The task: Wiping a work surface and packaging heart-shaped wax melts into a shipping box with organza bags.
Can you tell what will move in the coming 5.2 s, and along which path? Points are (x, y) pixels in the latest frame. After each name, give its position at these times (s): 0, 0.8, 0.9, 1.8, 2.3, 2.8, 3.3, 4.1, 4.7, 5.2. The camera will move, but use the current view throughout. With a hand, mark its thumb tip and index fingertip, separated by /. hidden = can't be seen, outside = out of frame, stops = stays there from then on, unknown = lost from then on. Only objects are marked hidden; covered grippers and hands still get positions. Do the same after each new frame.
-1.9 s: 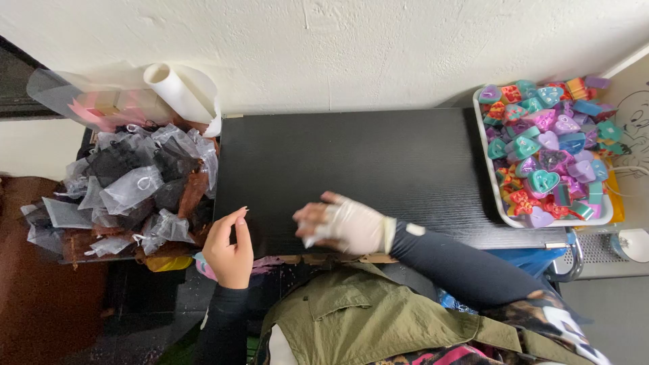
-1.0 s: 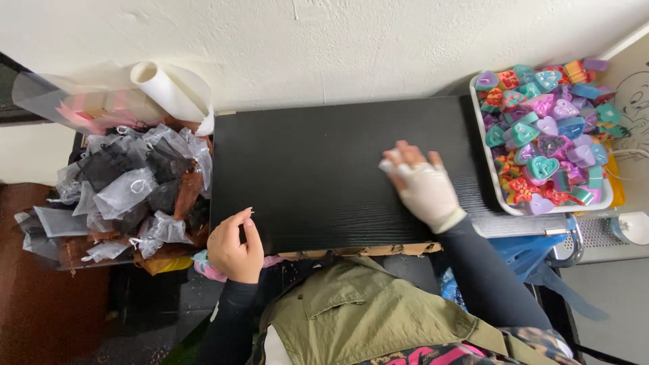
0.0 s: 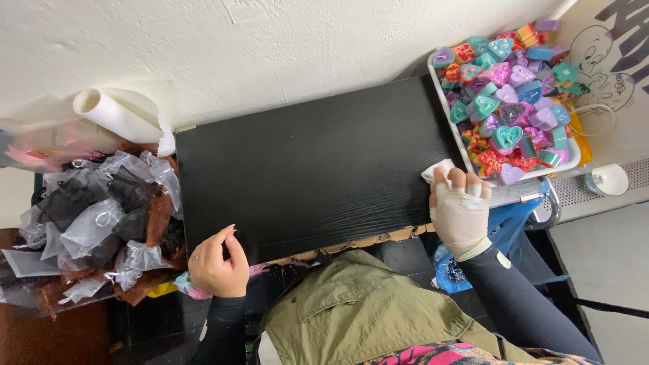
white wiping cloth: (438, 173) (460, 175) stops
small cardboard shipping box: hidden hidden hidden (442, 238) (399, 198) (359, 200) (328, 181) (333, 179) stops
left hand: (228, 231)/(230, 226) (237, 223)/(239, 218) (239, 225)/(239, 219) (241, 223)/(242, 218) (292, 238)/(298, 234) (359, 269)/(338, 215) (322, 211)/(309, 189) (412, 277)/(422, 269) (407, 254)/(411, 245) (407, 251)/(412, 234)
right hand: (433, 187)/(438, 169) (408, 239)/(448, 224) (396, 235)/(445, 219) (450, 258)/(485, 225) (482, 216)/(445, 181) (388, 269)/(366, 231) (455, 236)/(468, 243) (417, 246)/(410, 243) (436, 242)/(442, 234) (436, 242)/(445, 238)

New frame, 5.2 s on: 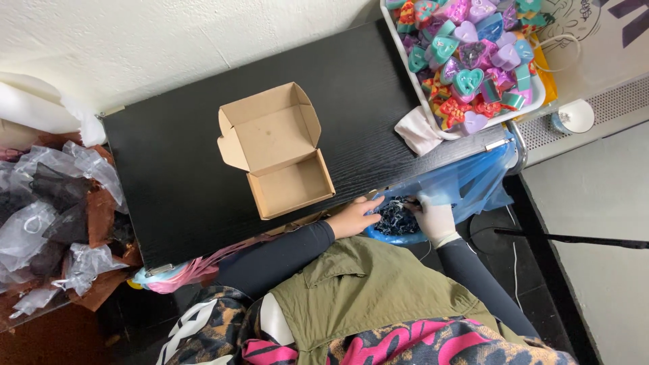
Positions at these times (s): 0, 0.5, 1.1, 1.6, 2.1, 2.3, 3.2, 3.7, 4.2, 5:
blue plastic bag of paper shreds: (438, 197) (442, 199) (449, 201) (454, 201) (447, 202) (444, 202) (439, 206) (433, 187) stops
clump of dark shredded paper: hidden hidden (399, 214) (419, 210) (430, 207) (434, 205) (514, 194) (424, 232) (329, 242) (259, 162)
left hand: (378, 218)/(383, 200) (381, 223)/(387, 200) (389, 230)/(395, 195) (391, 222)/(389, 211) (391, 223)/(387, 218) (390, 222)/(385, 221) (387, 223)/(389, 211) (393, 236)/(389, 235) (349, 210)/(369, 166) (250, 159)/(246, 143)
right hand: (407, 204)/(415, 199) (424, 217)/(419, 200) (399, 215)/(400, 205) (456, 200)/(444, 190) (435, 214)/(421, 202) (446, 207)/(433, 194) (546, 197)/(532, 177) (435, 200)/(427, 216) (312, 264)/(300, 201) (314, 193)/(309, 184)

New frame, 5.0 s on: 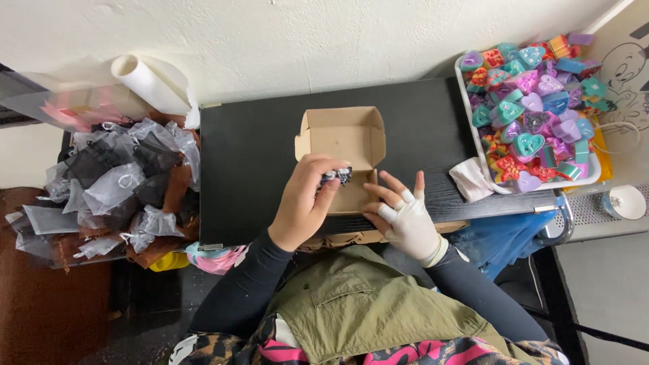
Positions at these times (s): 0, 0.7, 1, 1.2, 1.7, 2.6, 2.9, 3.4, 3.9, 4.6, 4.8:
white wiping cloth: (471, 179) (471, 179) (471, 179) (471, 179) (471, 179) (471, 179) (454, 190) hidden hidden hidden hidden
small cardboard shipping box: (342, 160) (342, 183) (342, 182) (348, 181) (354, 179) stops
clump of dark shredded paper: (338, 176) (340, 205) (338, 204) (345, 206) (351, 202) (360, 201) stops
red and yellow star wax melt: (509, 168) (509, 168) (509, 168) (509, 168) (509, 168) (509, 168) (509, 168) (509, 168) (509, 168) (503, 177) (447, 204)
left hand: (333, 172)/(334, 158) (343, 241)/(329, 225) (344, 249)/(323, 230) (340, 247)/(322, 229) (350, 239)/(336, 218) (345, 240)/(336, 225) (344, 243)/(338, 225) (346, 244)/(344, 221) (344, 238)/(342, 216) (337, 233)/(335, 212) (334, 221)/(334, 204)
right hand: (367, 216)/(366, 207) (351, 242)/(348, 221) (354, 261)/(353, 227) (367, 256)/(367, 223) (369, 251)/(369, 217) (439, 191)/(450, 175) (444, 199)/(453, 178) (499, 202)/(496, 188) (493, 182)/(533, 175) (496, 187)/(522, 180) (446, 222)/(469, 192)

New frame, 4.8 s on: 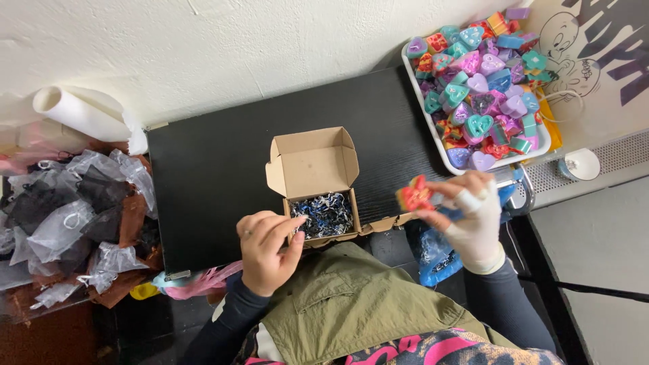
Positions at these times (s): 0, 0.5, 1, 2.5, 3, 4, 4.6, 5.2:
white wiping cloth: hidden (369, 227) (348, 259) (379, 259) (355, 237) (358, 243) (356, 245) (352, 234)
red and yellow star wax melt: (414, 196) (337, 246) (326, 261) (314, 243) (330, 231) (336, 229) (338, 229) (325, 231)
left hand: (301, 234)/(298, 218) (342, 267)/(336, 227) (332, 261)/(326, 233) (332, 268)/(307, 225) (349, 265)/(327, 198) (346, 255)/(335, 219) (346, 256)/(335, 218) (346, 255)/(335, 204)
right hand: (412, 217)/(429, 185) (363, 284)/(353, 210) (336, 258)/(340, 259) (381, 257)/(379, 256) (345, 236)/(346, 228) (341, 241)/(355, 230) (347, 240)/(351, 248) (343, 243)/(342, 230)

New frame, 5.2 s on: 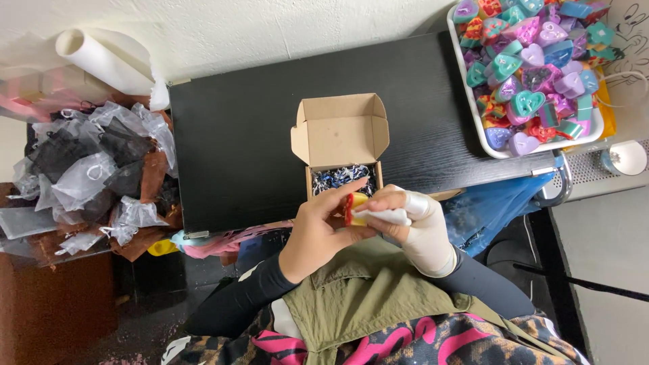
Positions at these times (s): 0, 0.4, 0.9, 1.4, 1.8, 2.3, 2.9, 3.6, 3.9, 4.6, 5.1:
white wiping cloth: (386, 216) (391, 214) (380, 255) (361, 231) (434, 209) (463, 186) (501, 154) (364, 216) (370, 213) (371, 190) (371, 230)
red and yellow star wax melt: (355, 210) (353, 210) (348, 215) (344, 216) (312, 193) (274, 179) (254, 170) stops
teal heart wax melt: (527, 103) (527, 103) (527, 103) (527, 103) (527, 103) (527, 103) (466, 147) (357, 229) (353, 228) (350, 221) (367, 229)
left hand: (372, 237)/(367, 183) (366, 232)/(361, 197) (354, 237)/(357, 211) (358, 249)/(367, 214) (320, 219)/(313, 178) (284, 195)/(258, 170) (288, 185)/(266, 153) (347, 232)/(344, 157) (357, 247)/(344, 170) (361, 245)/(360, 192) (369, 267)/(381, 216)
right hand: (371, 224)/(372, 211) (378, 220)/(375, 208) (359, 255)/(355, 251) (345, 248)/(348, 220) (429, 217)/(421, 201) (507, 119)/(564, 97) (441, 162)/(489, 140) (368, 230)/(353, 200) (362, 214)/(356, 213) (380, 203)/(363, 183) (390, 236)/(347, 221)

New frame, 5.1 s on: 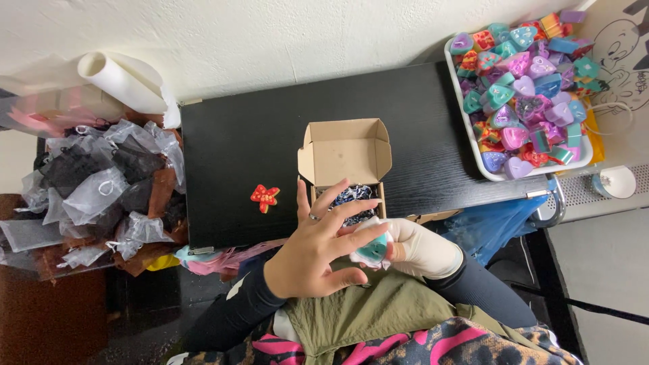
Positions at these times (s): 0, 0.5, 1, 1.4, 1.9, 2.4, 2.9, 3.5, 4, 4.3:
white wiping cloth: (373, 245) (442, 189) (488, 149) (528, 115) (388, 210) (371, 211) (374, 208) (358, 204) (378, 246) (385, 231)
teal heart wax melt: (372, 244) (312, 213) (258, 203) (246, 197) stops
teal heart wax melt: (498, 97) (498, 97) (502, 91) (505, 102) (371, 207) (366, 227) (353, 210) (373, 223) (369, 226) (354, 222)
left hand: (372, 281)/(383, 233) (318, 229)/(305, 193) (261, 210)/(246, 195) (258, 203)/(228, 186) (369, 232)/(373, 202) (360, 233)/(347, 194) (355, 227)/(347, 185) (373, 236)/(371, 205) (371, 248)/(377, 211) (364, 242)/(355, 206)
right hand: (392, 252)/(350, 236) (416, 199)/(432, 200) (499, 99)/(505, 75) (487, 120)/(529, 104) (358, 234)/(378, 190) (380, 233)/(361, 206) (367, 220)/(372, 212) (400, 222)/(358, 189) (392, 228)/(362, 231) (388, 222)/(378, 227)

